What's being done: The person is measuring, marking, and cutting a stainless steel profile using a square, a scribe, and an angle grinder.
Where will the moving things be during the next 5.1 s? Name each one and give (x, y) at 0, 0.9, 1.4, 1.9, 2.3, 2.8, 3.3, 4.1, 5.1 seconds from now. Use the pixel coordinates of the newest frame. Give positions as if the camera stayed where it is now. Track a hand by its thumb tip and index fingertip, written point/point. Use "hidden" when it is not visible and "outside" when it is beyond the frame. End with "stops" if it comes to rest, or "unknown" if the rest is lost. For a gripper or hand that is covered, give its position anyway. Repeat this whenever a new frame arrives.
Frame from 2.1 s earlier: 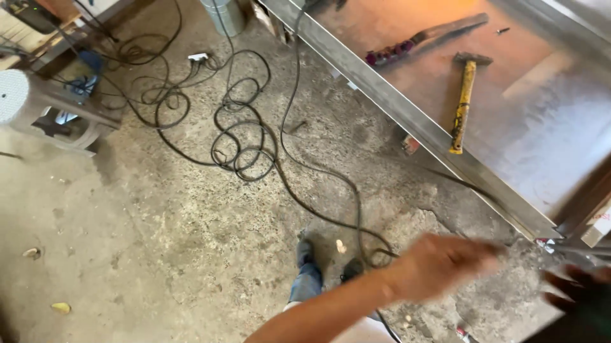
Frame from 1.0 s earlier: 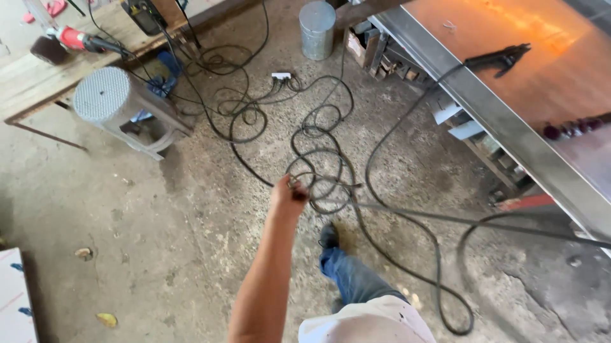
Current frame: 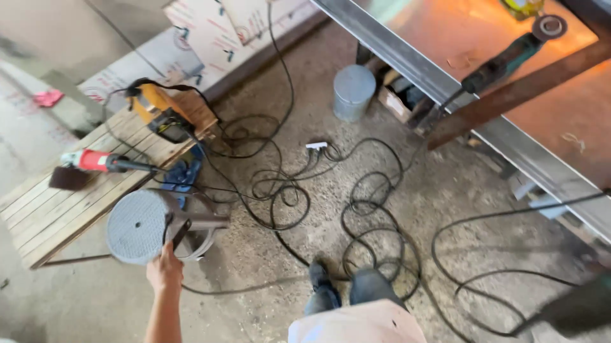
teal angle grinder with dark cutting disc: hidden (443, 17) (457, 46) (449, 39) (443, 33) (443, 33) hidden hidden hidden
black grinder power cord with plug: (239, 290) hidden hidden (359, 97) (367, 103) (411, 162) (411, 162) (381, 143) (366, 136)
flat dark metal strip: (180, 233) hidden hidden hidden (343, 82) (343, 152) (344, 202) (323, 160) (316, 155)

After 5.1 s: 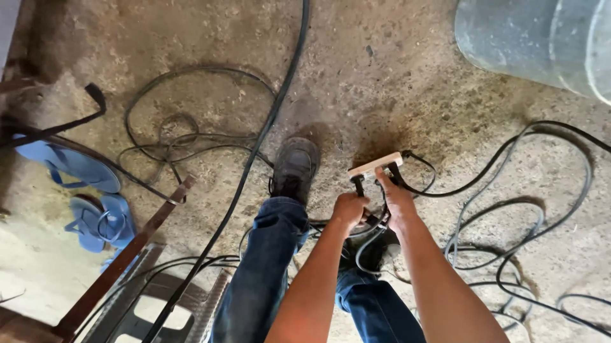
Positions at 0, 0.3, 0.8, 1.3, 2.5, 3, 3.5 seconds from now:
black grinder power cord with plug: (563, 127) (555, 120) (549, 118) (548, 117) (589, 123) (587, 120) (592, 125)
white power strip: (375, 166) (370, 154) (388, 166) (387, 176) (376, 171) (383, 175) (388, 181)
flat dark metal strip: (387, 193) (381, 188) (371, 213) (371, 213) hidden hidden hidden
black plug with cable: (380, 182) (375, 175) (388, 196) (387, 210) hidden hidden hidden
left hand: (367, 195)/(367, 204) (358, 160)/(362, 173) (377, 172)/(363, 185) (401, 182)/(371, 192) (377, 149)/(368, 181) (383, 161)/(373, 186) (386, 165)/(377, 195)
right hand: (379, 169)/(378, 176) (375, 166)/(378, 177) (384, 184)/(384, 187) (382, 196)/(386, 194) (364, 202)/(374, 206) (367, 199)/(372, 203) (384, 195)/(385, 194)

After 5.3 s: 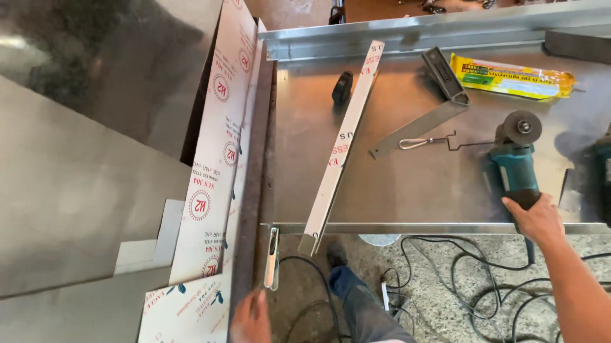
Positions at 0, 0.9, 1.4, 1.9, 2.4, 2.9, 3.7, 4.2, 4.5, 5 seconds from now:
teal angle grinder with dark cutting disc: (517, 167) (450, 245) (400, 301) (333, 293) (271, 183) (275, 110) (292, 94) (294, 90) stops
black grinder power cord with plug: (501, 266) hidden hidden hidden (265, 290) (280, 217) (293, 202) (296, 199) stops
left hand: (262, 294)/(256, 292) (301, 197)/(296, 187) unknown

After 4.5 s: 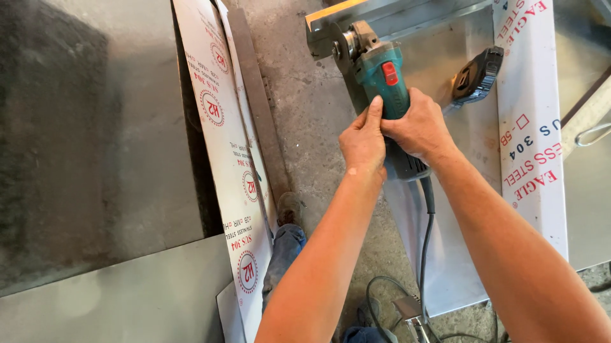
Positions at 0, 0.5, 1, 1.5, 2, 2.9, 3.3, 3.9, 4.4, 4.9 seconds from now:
teal angle grinder with dark cutting disc: (388, 93) (389, 91) (391, 89) (392, 86) (393, 83) stops
left hand: (376, 100)/(381, 103) (376, 98)/(381, 101) (378, 97)/(383, 99) (380, 93)/(382, 95) (381, 92)/(384, 95) (382, 90)/(383, 93) stops

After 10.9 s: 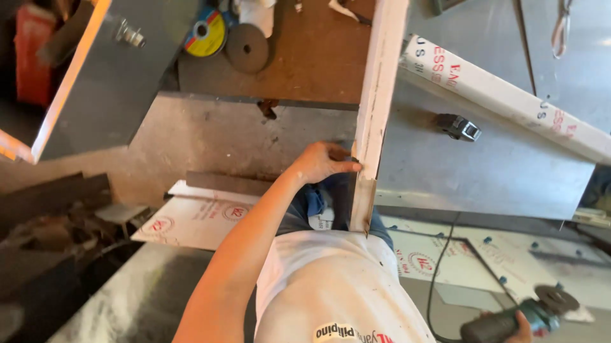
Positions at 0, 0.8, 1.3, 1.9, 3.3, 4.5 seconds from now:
teal angle grinder with dark cutting disc: hidden (383, 288) (398, 259) (408, 255) (305, 280) (282, 264)
black grinder power cord with plug: hidden (338, 241) (366, 236) (373, 238) (285, 232) (329, 224)
left hand: (357, 170)/(347, 158) (384, 167)/(361, 152) (373, 163)/(364, 150) (367, 162)/(357, 147) (381, 170)/(370, 161) (239, 282)/(255, 260)

